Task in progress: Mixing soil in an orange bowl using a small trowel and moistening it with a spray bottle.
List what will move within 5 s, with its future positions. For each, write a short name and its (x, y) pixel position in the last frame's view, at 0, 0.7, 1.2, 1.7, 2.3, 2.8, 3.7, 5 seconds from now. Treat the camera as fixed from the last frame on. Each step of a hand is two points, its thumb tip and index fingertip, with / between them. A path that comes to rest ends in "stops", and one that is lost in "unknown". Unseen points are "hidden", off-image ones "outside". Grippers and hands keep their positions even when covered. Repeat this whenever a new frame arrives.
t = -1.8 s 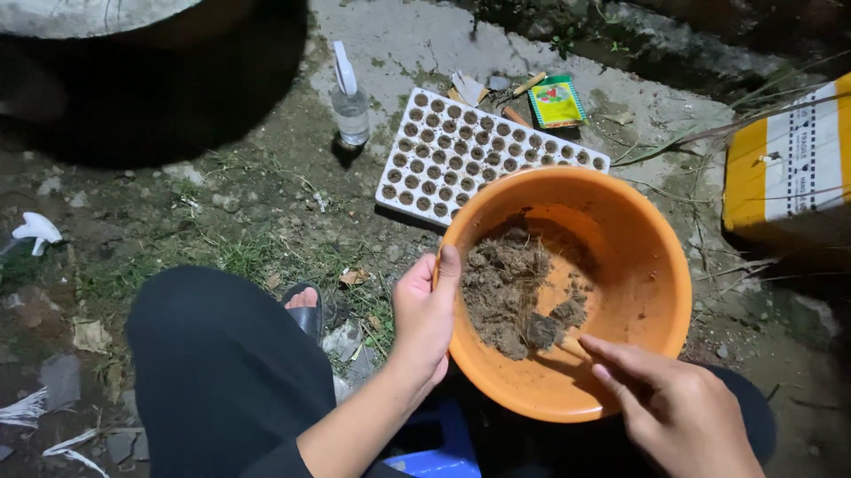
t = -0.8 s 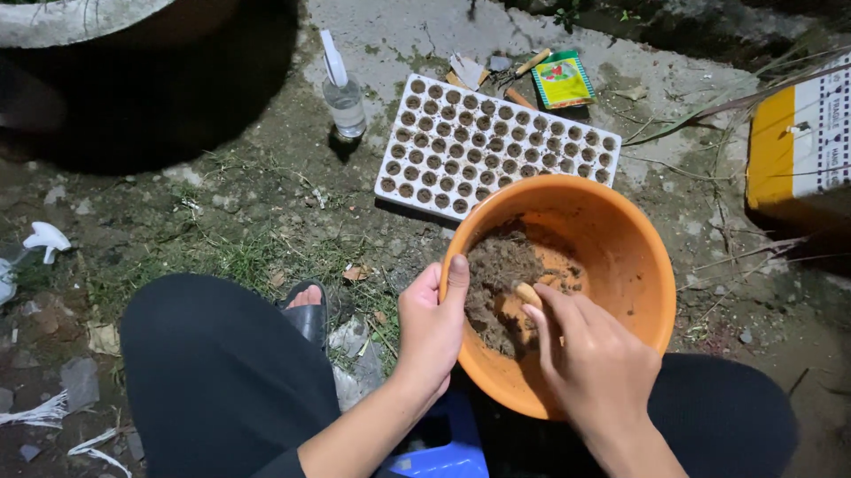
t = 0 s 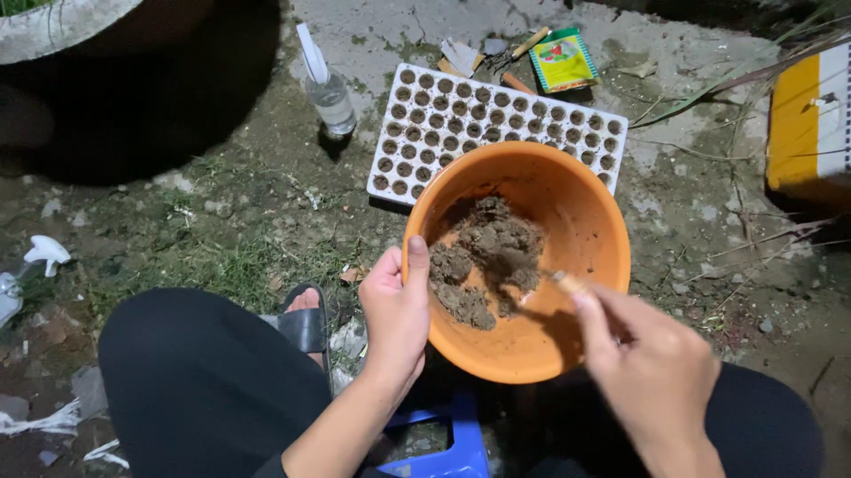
orange plastic bowl: (517, 262) (520, 268) (506, 264) (527, 276) (525, 275) (511, 259) (525, 284) (500, 290)
small trowel with wooden handle: (558, 279) (584, 262) (529, 327) (495, 310) (549, 295) (498, 335) (574, 275) (500, 332)
left hand: (415, 240)/(412, 286) (428, 242)/(420, 287) (410, 236)/(404, 281) (431, 253)/(425, 298) (429, 250)/(420, 297) (427, 239)/(408, 283) (459, 245)/(438, 292) (441, 250)/(429, 293)
right hand: (583, 300)/(585, 283) (601, 286)/(614, 283) (543, 339)/(561, 353) (500, 343)/(512, 335) (569, 316)/(565, 314) (526, 355)/(520, 341) (590, 284)/(609, 310) (508, 347)/(521, 355)

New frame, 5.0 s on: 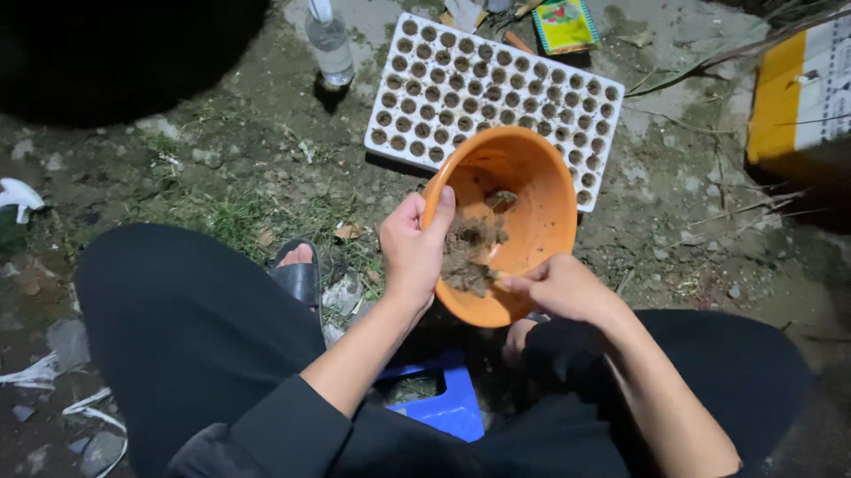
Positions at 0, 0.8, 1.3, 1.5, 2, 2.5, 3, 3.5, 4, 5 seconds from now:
orange plastic bowl: (500, 227) (492, 212) (495, 227) (479, 215) (495, 242) (471, 231) (480, 236) (465, 197) (486, 207) (488, 211)
small trowel with wooden handle: (495, 276) (489, 270) (527, 235) (476, 277) (511, 235) (501, 253) (506, 204) (488, 239) (491, 234) (542, 177)
left hand: (444, 186)/(431, 230) (442, 179)/(429, 220) (456, 193)/(440, 230) (429, 180)/(423, 219) (446, 203)/(436, 238) (431, 191)/(415, 224) (451, 200)/(428, 236) (385, 171)/(382, 209) (417, 177)/(410, 216) (431, 181)/(406, 227)
right hand: (503, 288)/(513, 299) (503, 278)/(493, 279) (535, 235)/(559, 248) (482, 281)/(489, 290) (518, 229)/(531, 238) (508, 259)/(513, 269) (528, 243)/(520, 209) (512, 272)/(494, 246) (501, 251)/(502, 237) (547, 193)/(589, 195)

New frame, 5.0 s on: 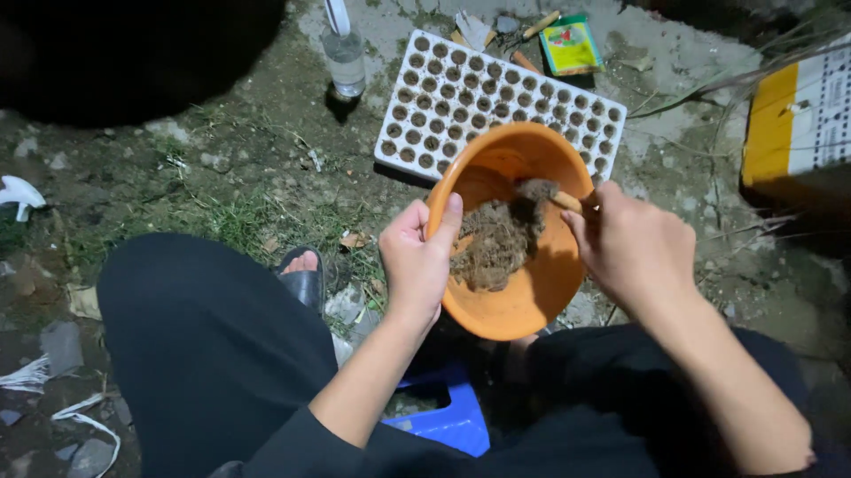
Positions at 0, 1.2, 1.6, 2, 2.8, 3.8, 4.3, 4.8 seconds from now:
orange plastic bowl: (511, 231) (526, 235) (546, 241) (514, 223) (516, 222) (538, 239) (540, 250) (547, 263)
small trowel with wooden handle: (560, 198) (499, 276) (517, 234) (557, 240) (545, 271) (534, 216) (570, 271) (559, 291)
left hand: (454, 200)/(429, 245) (454, 202)/(445, 246) (468, 212)/(465, 253) (447, 194)/(432, 240) (452, 194)/(436, 243) (482, 206)/(458, 249) (480, 206)/(450, 250) (484, 213)/(453, 253)
right hand: (564, 214)/(606, 217) (508, 291)/(531, 310) (511, 256)/(521, 258) (573, 243)/(594, 252) (549, 265)/(584, 291) (537, 225)/(567, 224) (569, 271)/(596, 278) (559, 293)/(565, 311)

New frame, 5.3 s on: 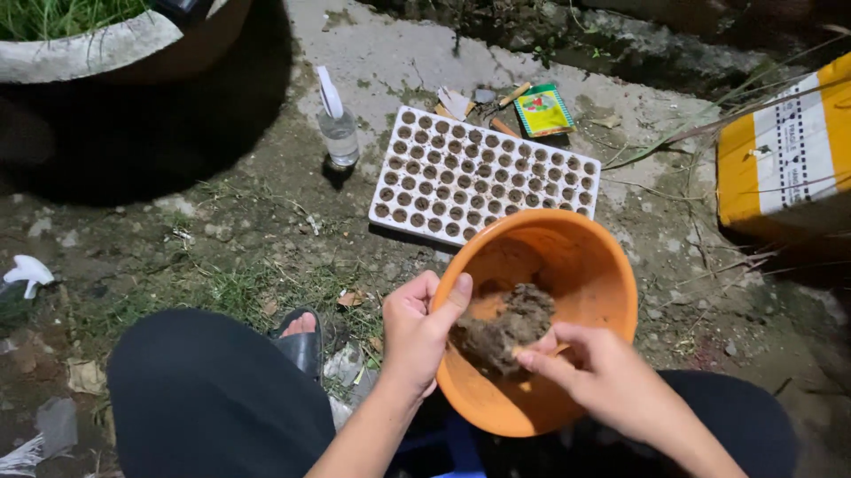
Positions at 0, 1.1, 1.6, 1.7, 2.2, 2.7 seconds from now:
orange plastic bowl: (533, 323) (543, 294) (517, 292) (529, 297) (511, 300) (511, 295)
small trowel with wooden handle: (520, 353) (551, 350) (543, 354) (531, 342) (533, 353) (564, 330)
left hand: (468, 279)/(434, 319) (458, 271)/(432, 312) (442, 263)/(415, 308) (445, 265)/(422, 309) (438, 264)/(413, 309) (431, 263)/(408, 307)
right hand: (521, 361)/(531, 372) (556, 364)/(578, 369) (556, 362)/(573, 383) (537, 348)/(545, 361) (536, 359)/(559, 366) (595, 336)/(612, 322)

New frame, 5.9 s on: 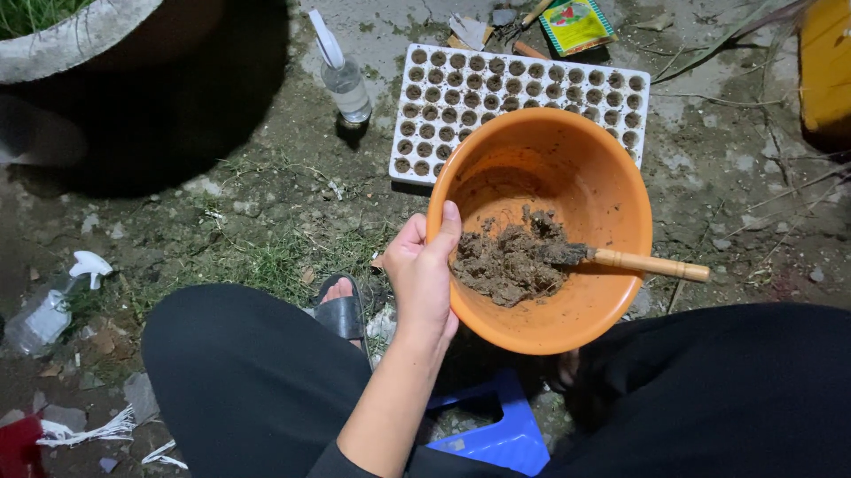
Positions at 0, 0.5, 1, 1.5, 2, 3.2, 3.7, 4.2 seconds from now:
orange plastic bowl: (540, 231) (533, 229) (531, 226) (538, 233) (543, 244) (568, 265) (546, 251) (544, 221)
small trowel with wooden handle: (609, 258) (604, 265) (598, 253) (597, 211) (602, 240) (603, 254) (604, 197) (534, 296)
left hand: (454, 204)/(445, 250) (448, 202)/(440, 249) (435, 209)/(419, 257) (447, 212)/(429, 260) (463, 221)/(446, 263) (488, 235)/(469, 281) (477, 222)/(454, 272) (451, 208)/(436, 258)

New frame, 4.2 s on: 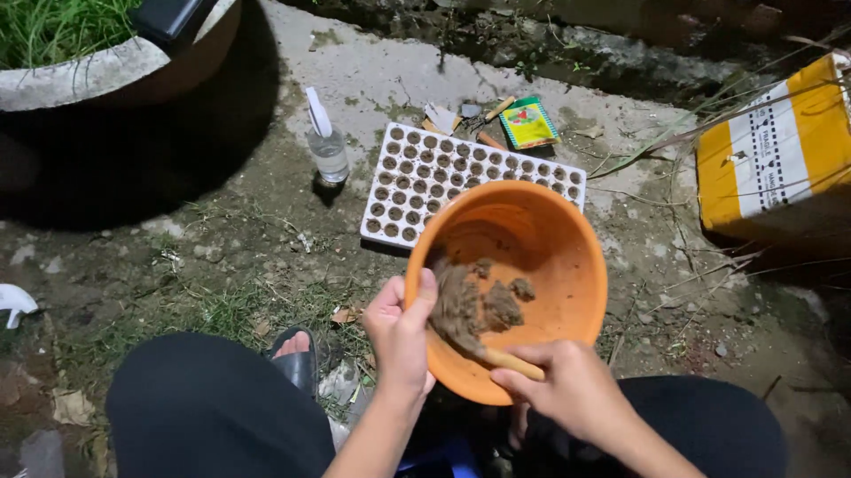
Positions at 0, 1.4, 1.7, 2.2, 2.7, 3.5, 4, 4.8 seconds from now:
orange plastic bowl: (507, 292) (516, 338) (504, 324) (520, 320) (510, 325) (504, 304) (523, 312) (507, 325)
small trowel with wooden handle: (493, 357) (521, 275) (547, 280) (493, 362) (554, 273) (564, 274) (521, 277) (487, 342)
left hand: (428, 274)/(412, 317) (466, 293)/(444, 334) (455, 285)/(428, 326) (449, 284)/(432, 322) (460, 287)/(439, 328) (447, 281)/(423, 328) (449, 289)/(432, 332) (457, 293)/(445, 333)
right hand: (498, 374)/(498, 369) (531, 277)/(546, 280) (573, 299)/(578, 292) (486, 371)/(526, 381) (585, 287)/(581, 277) (579, 288)/(595, 286) (513, 288)/(525, 290) (492, 358)/(490, 348)

